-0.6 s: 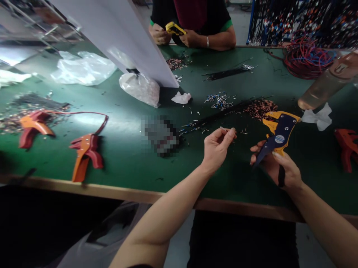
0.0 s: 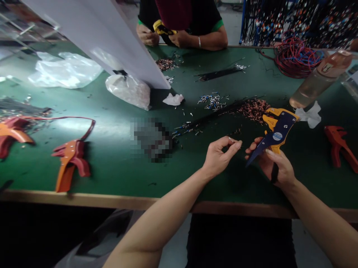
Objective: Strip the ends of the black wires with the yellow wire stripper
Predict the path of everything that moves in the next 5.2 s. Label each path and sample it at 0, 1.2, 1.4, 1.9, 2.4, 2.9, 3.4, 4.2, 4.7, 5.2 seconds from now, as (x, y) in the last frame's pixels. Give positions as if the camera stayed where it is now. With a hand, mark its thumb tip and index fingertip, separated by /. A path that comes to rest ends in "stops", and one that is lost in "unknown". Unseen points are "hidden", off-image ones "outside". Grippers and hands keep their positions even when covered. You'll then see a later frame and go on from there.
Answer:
yellow and blue wire stripper: (279, 131) (274, 132) (272, 133) (284, 135) (265, 133) (256, 139) (254, 140) (261, 137) (268, 134) (266, 134)
short black wire: (237, 141) (235, 141) (236, 142) (212, 128) (225, 133) (234, 141) (240, 144) (236, 140) (242, 145) (240, 144)
left hand: (242, 143)/(240, 151) (239, 142)/(237, 148) (240, 143)/(237, 149) (219, 125)/(218, 136) (228, 132)/(226, 141) (241, 139)/(239, 148) (244, 143)/(241, 153) (241, 140)/(240, 148) (248, 146)/(247, 152) (249, 145)/(246, 155)
right hand: (264, 150)/(256, 143) (257, 151)/(253, 143) (255, 151)/(252, 143) (262, 151)/(257, 145) (253, 151)/(249, 144) (245, 158)/(242, 154) (244, 158)/(245, 159) (249, 153)/(249, 155) (256, 153)/(250, 148) (256, 154)/(249, 148)

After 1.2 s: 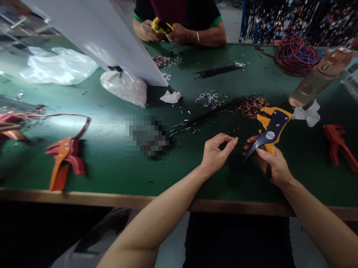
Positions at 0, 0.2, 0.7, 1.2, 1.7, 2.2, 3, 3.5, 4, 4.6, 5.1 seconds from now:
yellow and blue wire stripper: (273, 130) (271, 130) (283, 133) (263, 131) (254, 137) (253, 138) (259, 135) (267, 132) (264, 132) (264, 132) (270, 128)
short black wire: (233, 138) (234, 139) (210, 125) (223, 130) (232, 139) (238, 141) (234, 138) (240, 143) (238, 142) (237, 141) (233, 135)
left hand: (237, 139)/(235, 146) (238, 140)/(235, 147) (216, 123)/(216, 134) (226, 129)/(224, 138) (239, 137)/(237, 146) (242, 141)/(239, 151) (239, 138)/(238, 146) (246, 143)/(245, 150) (247, 143)/(244, 153) (243, 142)/(242, 142) (237, 137)/(234, 134)
right hand: (255, 149)/(251, 141) (253, 149)/(250, 141) (261, 149)/(255, 143) (251, 149)/(248, 142) (243, 156)/(240, 152) (242, 156)/(243, 157) (247, 151)/(247, 153) (254, 151)/(248, 146) (254, 152)/(247, 146) (255, 152)/(248, 145) (259, 148)/(251, 143)

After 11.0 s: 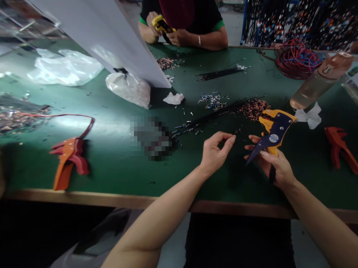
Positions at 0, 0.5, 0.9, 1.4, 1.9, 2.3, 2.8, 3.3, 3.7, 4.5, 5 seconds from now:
yellow and blue wire stripper: (276, 132) (268, 136) (279, 137) (270, 135) (256, 141) (255, 141) (258, 144) (257, 143) (263, 136) (267, 133) (266, 133)
short black wire: (232, 136) (233, 137) (220, 129) (226, 130) (237, 136) (242, 142) (246, 144) (246, 145) (233, 133) (221, 129) hidden
left hand: (234, 137)/(235, 142) (235, 138)/(235, 143) (223, 128)/(223, 133) (228, 129)/(227, 136) (239, 137)/(238, 145) (247, 142)/(244, 149) (250, 143)/(246, 152) (249, 145)/(247, 150) (236, 132)/(235, 140) (224, 123)/(222, 129) (210, 102)/(210, 101)
right hand: (259, 150)/(254, 141) (253, 154)/(249, 149) (257, 153)/(252, 148) (252, 151)/(249, 146) (243, 159)/(240, 153) (244, 159)/(243, 159) (245, 157)/(247, 166) (245, 155)/(249, 168) (254, 151)/(248, 155) (261, 144)/(251, 144) (261, 143)/(250, 143)

